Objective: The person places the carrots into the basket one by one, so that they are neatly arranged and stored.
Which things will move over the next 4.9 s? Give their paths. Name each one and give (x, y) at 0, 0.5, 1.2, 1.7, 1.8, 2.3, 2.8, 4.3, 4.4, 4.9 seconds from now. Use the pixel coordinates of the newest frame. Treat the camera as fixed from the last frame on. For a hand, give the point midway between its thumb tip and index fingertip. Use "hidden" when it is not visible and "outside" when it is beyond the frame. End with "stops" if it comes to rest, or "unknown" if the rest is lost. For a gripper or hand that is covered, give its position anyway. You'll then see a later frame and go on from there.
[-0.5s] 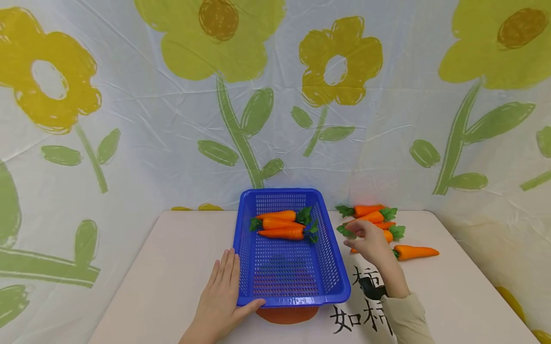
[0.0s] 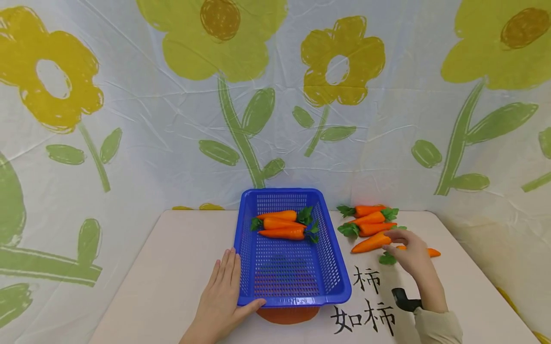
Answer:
orange toy carrot with green leaves: (405, 251) (405, 251) (405, 251) (411, 252) (410, 252) (409, 255) (407, 255) (403, 237) (400, 234) (383, 225)
right hand: (388, 243) (422, 250) (440, 255) (436, 253) (435, 253) (436, 255) (437, 257) (430, 245) (427, 243) (408, 234)

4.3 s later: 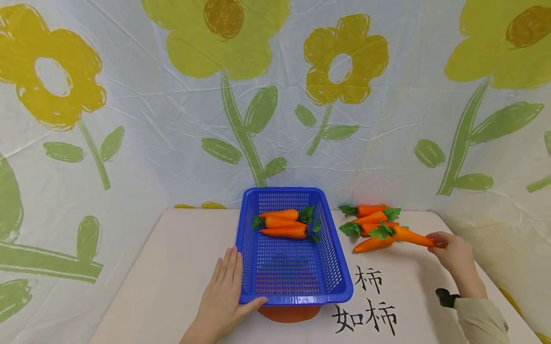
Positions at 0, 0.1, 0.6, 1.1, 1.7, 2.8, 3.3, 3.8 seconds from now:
orange toy carrot with green leaves: (405, 235) (402, 232) (385, 223) (360, 216) (331, 208) (282, 210) (277, 228) (278, 240)
right hand: (432, 245) (430, 243) (410, 233) (387, 226) (357, 215) (309, 215) (304, 228) (304, 236)

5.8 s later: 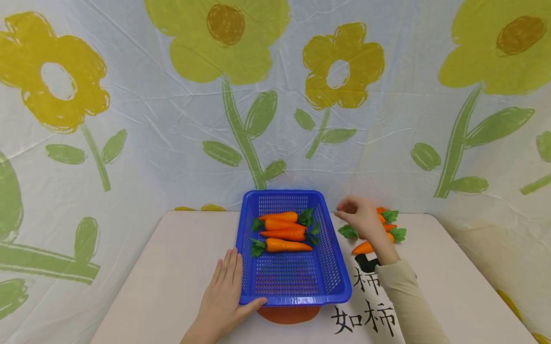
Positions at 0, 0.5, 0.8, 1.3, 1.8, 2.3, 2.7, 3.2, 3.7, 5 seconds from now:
orange toy carrot with green leaves: (371, 246) (371, 246) (371, 246) (371, 246) (378, 245) (379, 244) (378, 241) (374, 230) (362, 222) (315, 221)
right hand: (339, 213) (373, 214) (386, 224) (390, 238) (389, 243) (390, 245) (390, 243) (384, 232) (372, 224) (327, 224)

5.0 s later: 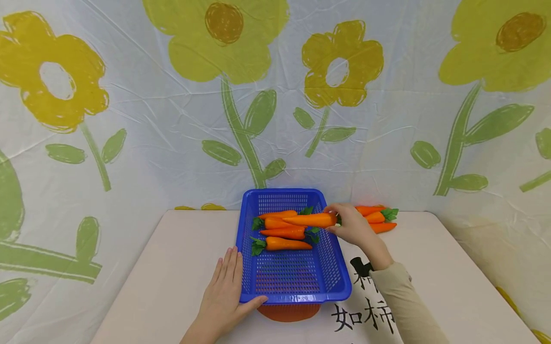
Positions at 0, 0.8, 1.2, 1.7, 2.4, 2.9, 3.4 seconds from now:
orange toy carrot with green leaves: (315, 220) (296, 231) (293, 241) (291, 250) stops
right hand: (327, 222) (309, 232) (306, 239) (307, 249) (301, 250) (306, 245) (308, 234)

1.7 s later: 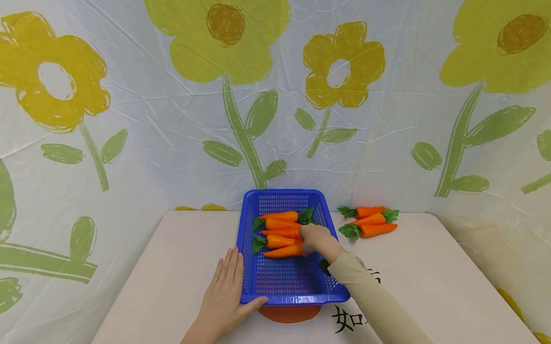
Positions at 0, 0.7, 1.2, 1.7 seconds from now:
right hand: (307, 250) (302, 251) (306, 246) (308, 235)

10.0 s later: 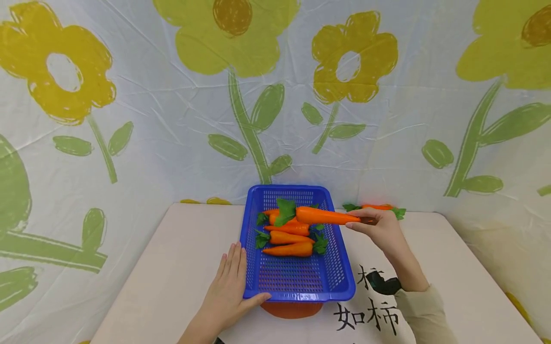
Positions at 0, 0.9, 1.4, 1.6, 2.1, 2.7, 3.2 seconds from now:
red-orange toy carrot with green leaves: (316, 216) (283, 249) (288, 256) (288, 257) (289, 259) stops
right hand: (349, 220) (309, 241) (313, 250) (316, 252) unknown

